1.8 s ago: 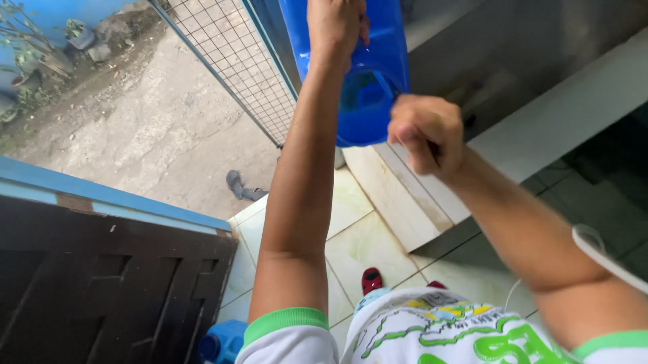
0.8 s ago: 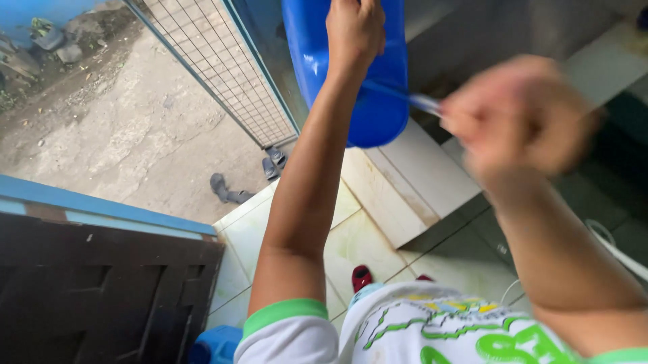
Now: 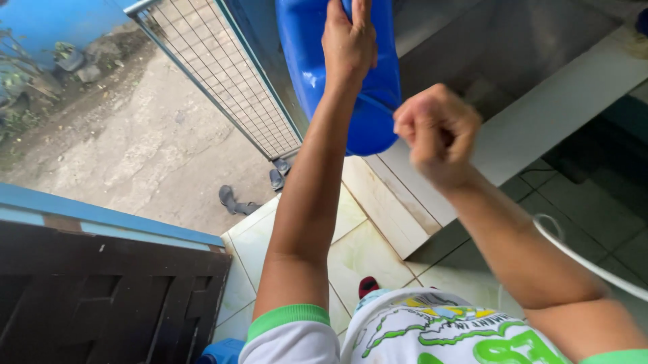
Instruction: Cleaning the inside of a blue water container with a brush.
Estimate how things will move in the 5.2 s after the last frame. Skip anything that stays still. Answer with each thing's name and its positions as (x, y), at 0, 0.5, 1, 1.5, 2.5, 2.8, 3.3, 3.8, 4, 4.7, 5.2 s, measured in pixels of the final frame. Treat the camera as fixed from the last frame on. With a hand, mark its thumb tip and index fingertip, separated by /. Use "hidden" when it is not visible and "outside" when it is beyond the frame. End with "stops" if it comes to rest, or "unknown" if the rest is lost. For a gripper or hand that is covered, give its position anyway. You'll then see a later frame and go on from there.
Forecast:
blue water container: (342, 61) (335, 58) (342, 52) (347, 57) (350, 49) (356, 57) (364, 59) (353, 58) (344, 48) (344, 54) (327, 44)
long brush with red handle: (389, 110) (414, 118) (391, 107) (410, 114) (393, 92) (403, 105) (401, 123) (424, 123) (409, 151) (399, 141) (384, 144)
left hand: outside/(358, 6) outside/(345, 8) outside/(356, 5) outside outside/(369, 13) outside/(376, 2) outside/(393, 15) outside/(371, 22) outside/(362, 14) outside/(342, 12) outside/(316, 7)
right hand: (421, 100)/(413, 124) (487, 88)/(473, 115) (431, 97)/(420, 120) (483, 86)/(461, 118) (424, 121)/(424, 133) (467, 77)/(452, 106) (429, 124)/(431, 141) (487, 114)/(476, 136) (426, 219)/(437, 224) (425, 182)/(433, 197) (414, 216)/(416, 229)

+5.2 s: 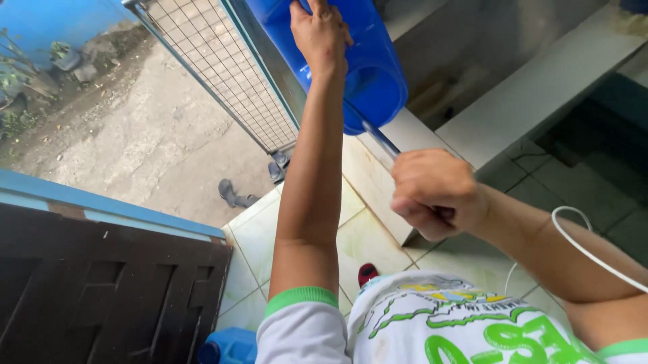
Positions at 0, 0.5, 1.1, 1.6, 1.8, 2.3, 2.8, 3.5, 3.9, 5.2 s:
blue water container: (332, 42) (332, 43) (347, 50) (354, 46) (354, 50) (359, 64) (364, 58) (365, 54) (366, 59) (324, 58)
long brush with red handle: (381, 140) (381, 123) (391, 107) (395, 112) (383, 127) (366, 142) (386, 126) (388, 97) (369, 112) (368, 101)
left hand: outside/(321, 6) outside/(332, 8) outside/(338, 11) outside/(359, 4) outside/(361, 7) (356, 0)/(362, 36) (375, 7)/(372, 23) (375, 11)/(377, 22) (372, 18)/(368, 30) (270, 47)/(303, 58)
right hand: (407, 210)/(410, 223) (403, 146)/(401, 153) (412, 123)/(410, 144) (429, 134)/(429, 159) (406, 159)/(411, 182) (366, 206)/(390, 200) (426, 142)/(426, 164) (425, 86)/(424, 121) (371, 167)/(389, 163) (372, 139)/(389, 147)

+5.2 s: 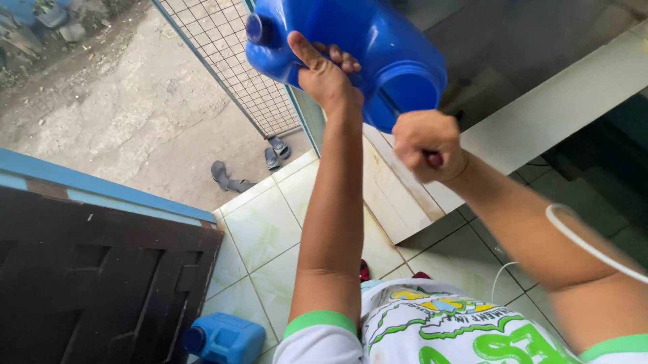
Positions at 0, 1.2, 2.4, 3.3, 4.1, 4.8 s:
blue water container: (346, 53) (337, 58) (346, 60) (342, 53) (356, 30) (399, 65)
long brush with red handle: (395, 109) (413, 83) (397, 103) (415, 70) (338, 59) (264, 87)
left hand: (290, 38)/(323, 51) (261, 80)/(296, 73) (270, 72)/(299, 73) (270, 43)/(300, 55) outside (436, 18)/(423, 35)
right hand: (396, 151)/(412, 159) (488, 109)/(476, 126) (423, 109)/(423, 127) (428, 96)/(423, 111) (344, 92)/(345, 92) (246, 117)/(268, 135)

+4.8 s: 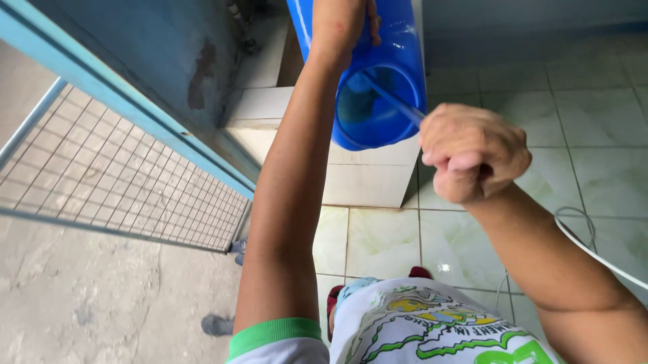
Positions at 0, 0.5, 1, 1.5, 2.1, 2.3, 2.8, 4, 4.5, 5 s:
blue water container: (362, 51) (340, 69) (287, 55) (281, 59) (303, 62) (298, 67) stops
long brush with red handle: (405, 108) (318, 148) (275, 149) (264, 153) (221, 163) (239, 179) (243, 163) (241, 187) (249, 167) (249, 163)
left hand: outside/(370, 10) outside/(358, 14) outside/(290, 0) outside/(287, 12) outside/(308, 11) outside/(307, 13) outside/(304, 18) (285, 2)/(297, 16) (299, 7)/(313, 21) (302, 9)/(316, 26)
right hand: (450, 139)/(439, 153) (364, 189)/(356, 205) (287, 204)/(300, 216) (269, 212)/(283, 223) (232, 203)/(250, 203) (255, 220)/(265, 216) (238, 188)/(253, 198) (245, 226)/(256, 232) (258, 213)/(273, 210) (240, 218)/(260, 221)

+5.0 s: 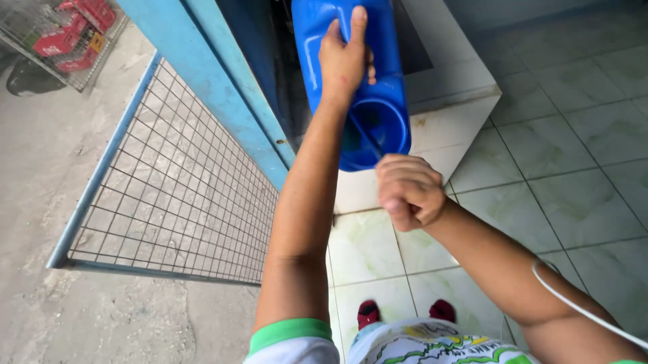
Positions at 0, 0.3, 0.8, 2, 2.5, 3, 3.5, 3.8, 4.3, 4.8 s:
blue water container: (351, 73) (351, 72) (366, 72) (376, 70) (376, 79) (378, 84) (380, 86) (381, 87) (374, 86) (376, 91)
long brush with red handle: (372, 144) (369, 142) (421, 129) (413, 130) (422, 146) (411, 136) (416, 122) (422, 121) (413, 126) (408, 133)
left hand: (362, 12)/(362, 30) (368, 12)/(366, 28) outside/(377, 24) (396, 0)/(388, 22) (401, 8)/(392, 28) (398, 15)/(390, 36) (401, 12)/(394, 34) (400, 20)/(395, 40) (388, 28)/(390, 45) (389, 31)/(391, 51)
right hand: (382, 195)/(388, 198) (362, 192)/(372, 199) (428, 163)/(420, 185) (396, 182)/(406, 196) (461, 187)/(451, 210) (437, 188)/(433, 200) (462, 145)/(450, 170) (465, 142)/(454, 171) (471, 143)/(459, 172) (442, 169)/(444, 184)

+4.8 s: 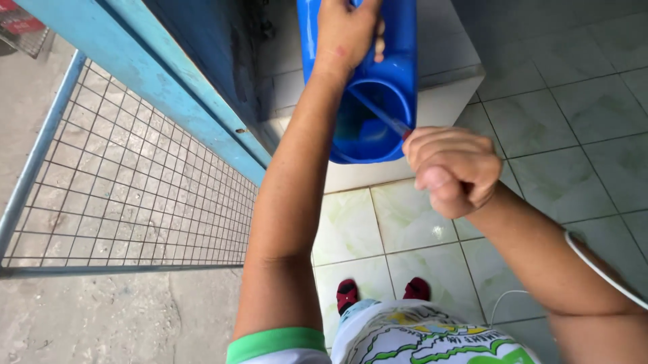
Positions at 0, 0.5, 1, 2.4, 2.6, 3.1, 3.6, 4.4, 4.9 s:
blue water container: (360, 63) (366, 67) (373, 65) (374, 83) (372, 85) (371, 88) (370, 93) (373, 95) (377, 91)
long brush with red handle: (393, 122) (397, 123) (409, 105) (412, 126) (407, 124) (404, 150) (409, 146) (430, 155) (418, 171)
left hand: outside/(379, 15) (390, 2)/(388, 23) (410, 16)/(403, 32) (410, 10)/(402, 36) (405, 13)/(398, 39) (396, 22)/(393, 47) (405, 24)/(399, 53) (410, 27)/(403, 52) (421, 14)/(405, 49)
right hand: (429, 169)/(430, 183) (465, 155)/(448, 176) (500, 122)/(474, 156) (461, 196)/(442, 192) (468, 172)/(452, 194) (426, 168)/(430, 189) (434, 184)/(435, 194) (494, 177)/(483, 193) (438, 218)/(446, 230)

